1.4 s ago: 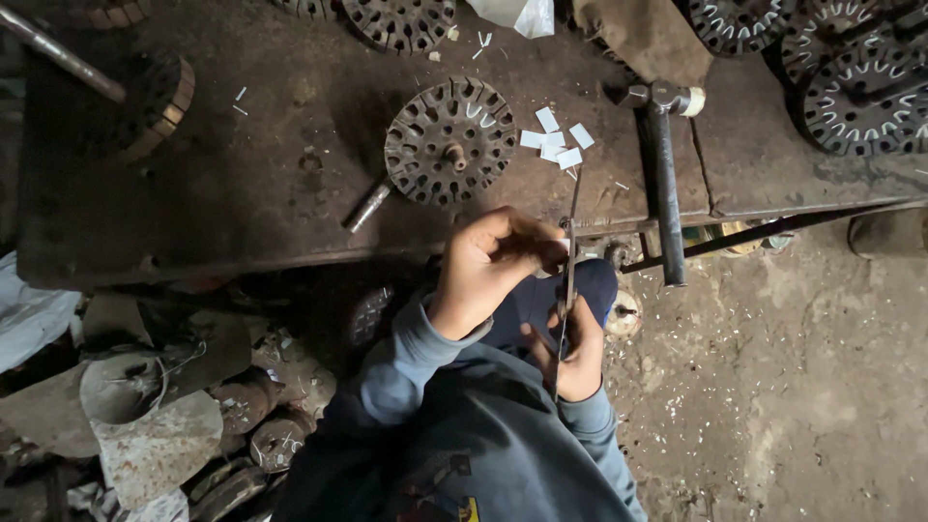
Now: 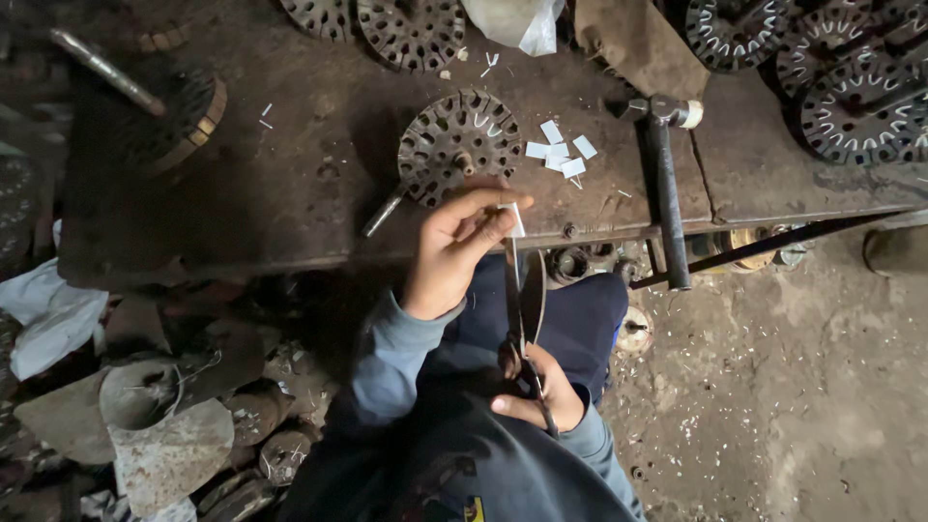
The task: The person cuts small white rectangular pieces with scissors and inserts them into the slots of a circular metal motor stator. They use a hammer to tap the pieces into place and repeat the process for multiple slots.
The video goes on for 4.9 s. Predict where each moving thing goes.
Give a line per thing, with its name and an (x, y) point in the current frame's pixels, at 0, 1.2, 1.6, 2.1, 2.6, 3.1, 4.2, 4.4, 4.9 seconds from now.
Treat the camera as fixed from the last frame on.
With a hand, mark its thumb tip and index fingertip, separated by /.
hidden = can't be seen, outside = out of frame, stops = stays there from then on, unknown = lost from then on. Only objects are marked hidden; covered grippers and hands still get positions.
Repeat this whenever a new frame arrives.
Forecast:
large metal scissors: (522, 342) (513, 355) (489, 349) stops
round slotted metal stator with shaft: (460, 151) (460, 151) (460, 151) (460, 151) (460, 151) (453, 146) (463, 176) (464, 176) (465, 158)
small white insulation piece: (512, 220) (502, 228) (555, 267) (518, 252) (477, 236) hidden hidden hidden hidden
left hand: (508, 222)/(519, 199) (491, 237)/(487, 216) (543, 280)/(544, 267) (531, 275)/(527, 271) (466, 229)/(446, 229) (424, 92)/(435, 68) (452, 176)/(437, 143) (453, 175)/(439, 144) (448, 128)/(433, 96)
right hand: (494, 405)/(512, 375) (558, 397)/(539, 362) (554, 285)/(555, 273) (553, 273)/(553, 265) (481, 253)/(487, 234) (468, 117)/(479, 114) (482, 173)/(500, 150) (481, 173)/(499, 150) (490, 152)/(504, 116)

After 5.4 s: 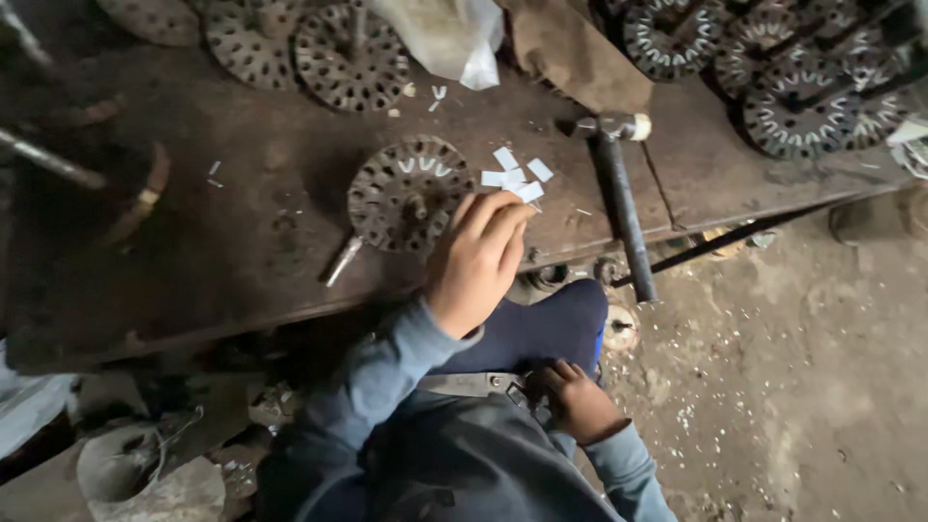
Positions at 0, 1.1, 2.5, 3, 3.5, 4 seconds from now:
large metal scissors: (496, 384) (605, 352) (591, 327) (589, 335) (574, 335) (541, 356)
small white insulation piece: (531, 191) (526, 237) hidden (539, 274) (525, 267) (522, 257)
left hand: (517, 227)/(526, 205) (525, 251)/(520, 231) (570, 277)/(571, 266) (547, 289)/(547, 257) (537, 282)/(537, 265) (518, 261)/(509, 256)
right hand: (546, 400)/(541, 377) (577, 419)/(577, 402) (572, 355)/(597, 368) (560, 368)/(574, 378) (537, 369)/(559, 386) (514, 414)/(525, 387)

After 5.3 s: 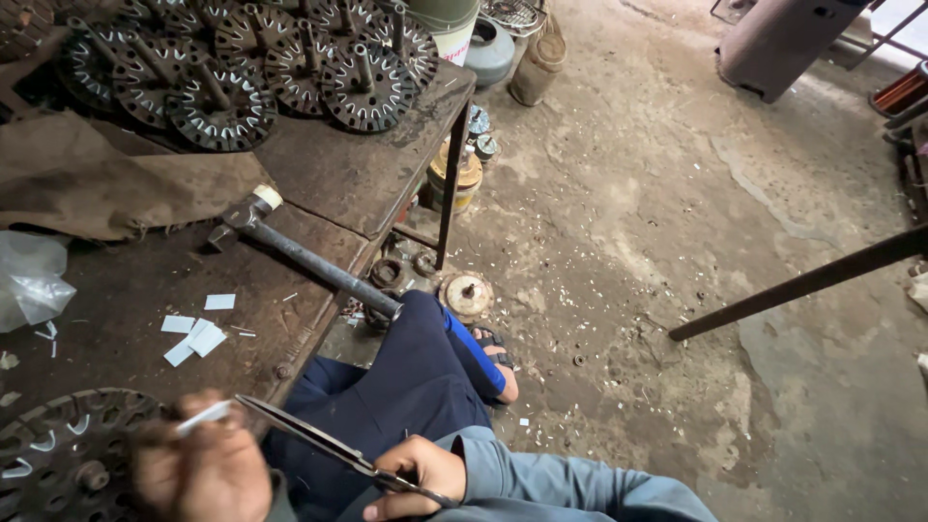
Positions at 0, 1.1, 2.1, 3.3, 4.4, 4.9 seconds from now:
large metal scissors: (360, 464) (372, 456) (414, 401) (407, 452) stops
round slotted metal stator with shaft: (81, 465) (81, 465) (81, 465) (81, 465) (81, 465) (80, 505)
small white insulation piece: (203, 416) (286, 401) (285, 409) (269, 460) hidden outside
left hand: (206, 437)/(187, 436) (291, 407)/(282, 383) (269, 413)/(262, 404) (274, 475)/(264, 466) outside outside
right hand: (373, 516)/(416, 496) outside/(401, 498) (416, 462)/(434, 449) (307, 442)/(293, 437) (59, 511)/(35, 507) (33, 515)/outside

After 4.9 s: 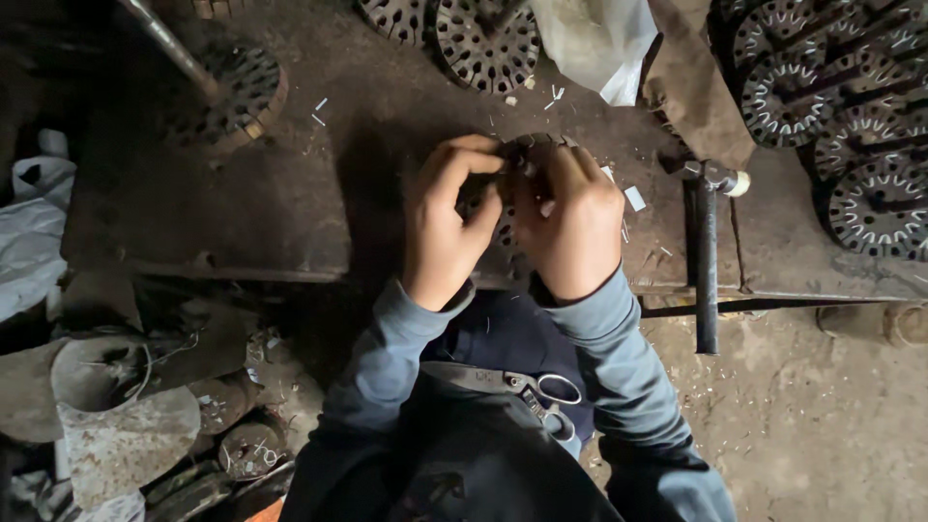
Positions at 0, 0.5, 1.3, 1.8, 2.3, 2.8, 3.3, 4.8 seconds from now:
large metal scissors: (512, 381) (512, 381) (522, 376) (492, 370) (522, 385) (596, 366) (596, 366) (571, 378)
round slotted metal stator with shaft: (515, 196) (525, 195) (563, 181) stops
small white insulation piece: (523, 164) hidden hidden (570, 158) stops
small white insulation piece: (635, 199) (635, 199) (635, 199) (626, 228) (617, 260) (606, 294) (584, 295) (627, 301)
left hand: (495, 187)/(493, 162) (524, 173)/(510, 136) (657, 246)/(676, 224) (657, 292)/(674, 245) (595, 263)/(617, 248) (615, 294)/(622, 278) (595, 292)/(577, 283) (621, 319)/(628, 297)
right hand: (523, 177)/(530, 150) (536, 169)/(561, 129) (563, 428)/(568, 390) (532, 416)/(538, 390) (558, 446)/(555, 437) (581, 423)/(578, 379) (590, 425)/(561, 400) (526, 406)/(555, 423)

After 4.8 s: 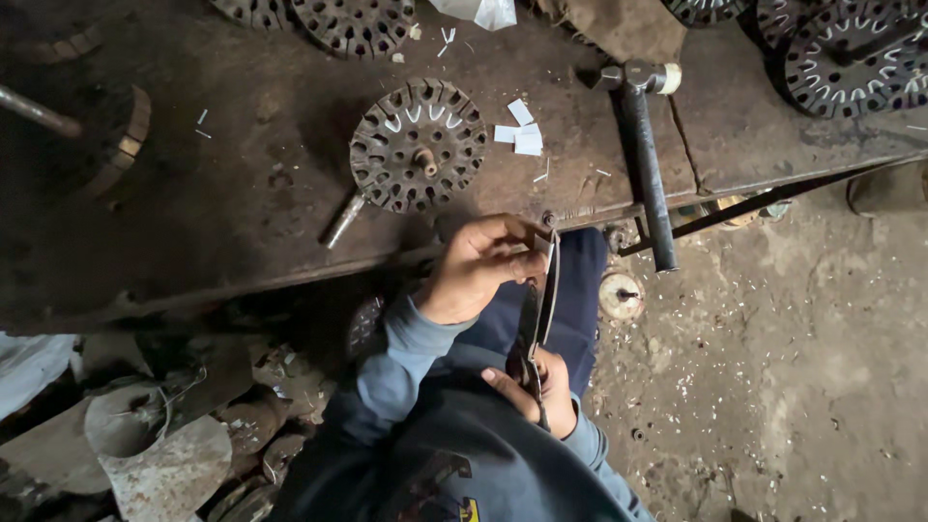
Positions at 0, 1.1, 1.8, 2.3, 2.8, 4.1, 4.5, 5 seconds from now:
large metal scissors: (532, 336) (516, 341) (519, 340) (493, 348) stops
small white insulation piece: (548, 246) (531, 242) (513, 238) (529, 263) (561, 274) (555, 294) (522, 291) (480, 286)
left hand: (534, 267)/(540, 243) (523, 251)/(531, 221) (498, 233)/(500, 214) (527, 278)/(528, 243) (547, 284)/(550, 268) (543, 294)/(540, 291) (507, 303)/(499, 305) (450, 282)/(447, 278)
right hand: (489, 373)/(521, 383) (483, 388)/(499, 373) (506, 383)/(519, 389) (538, 355)/(547, 336) (562, 293)/(564, 285) (563, 305)/(563, 297) (549, 310)/(552, 312) (498, 311)/(500, 294)

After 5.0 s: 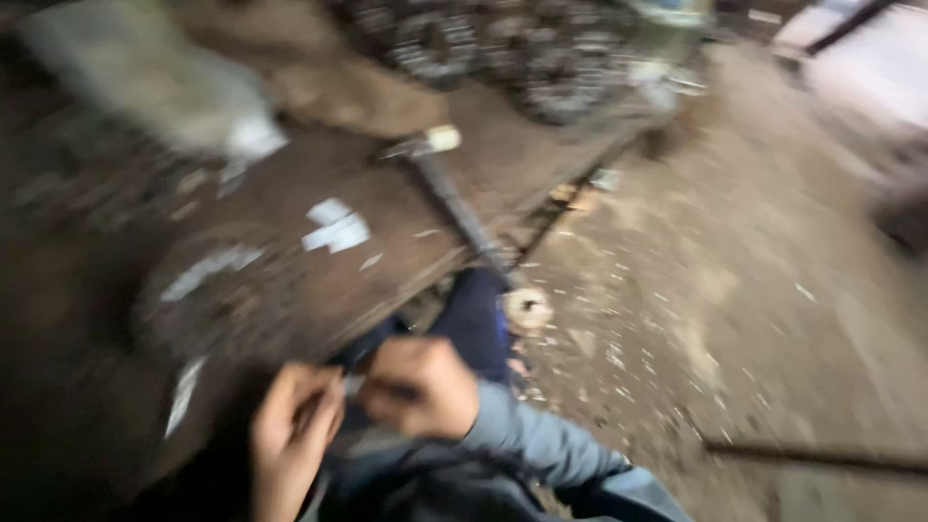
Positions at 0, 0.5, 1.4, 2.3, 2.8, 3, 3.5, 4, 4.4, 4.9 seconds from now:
large metal scissors: (417, 420) (417, 420) (417, 420) (417, 420) (423, 424) (421, 427) (467, 393) (421, 371) (419, 366) (416, 355)
round slotted metal stator with shaft: (220, 300) (202, 305) (182, 326) (206, 309) stops
small white insulation piece: (351, 384) (162, 323) (143, 313) hidden hidden hidden hidden hidden hidden hidden
small white insulation piece: hidden hidden hidden (337, 246) (337, 246) (337, 246) (341, 257) (362, 310) (345, 316) (359, 296)
left hand: (333, 390)/(328, 387) (155, 348)/(105, 324) (160, 340)/(101, 314) (149, 307)/(102, 293) (323, 269)/(305, 225) (329, 269)/(323, 243) (334, 266)/(327, 257) (335, 302)/(321, 295) (353, 320)/(345, 311) (354, 300)/(353, 290)
right hand: (374, 399)/(366, 384) (179, 327)/(175, 313) (154, 328)/(125, 274) (386, 369)/(383, 363) (481, 433)/(459, 412) (468, 436)/(448, 416) (478, 442)/(483, 435) (428, 428)/(415, 399) (415, 416)/(411, 400) (399, 409)/(408, 387)

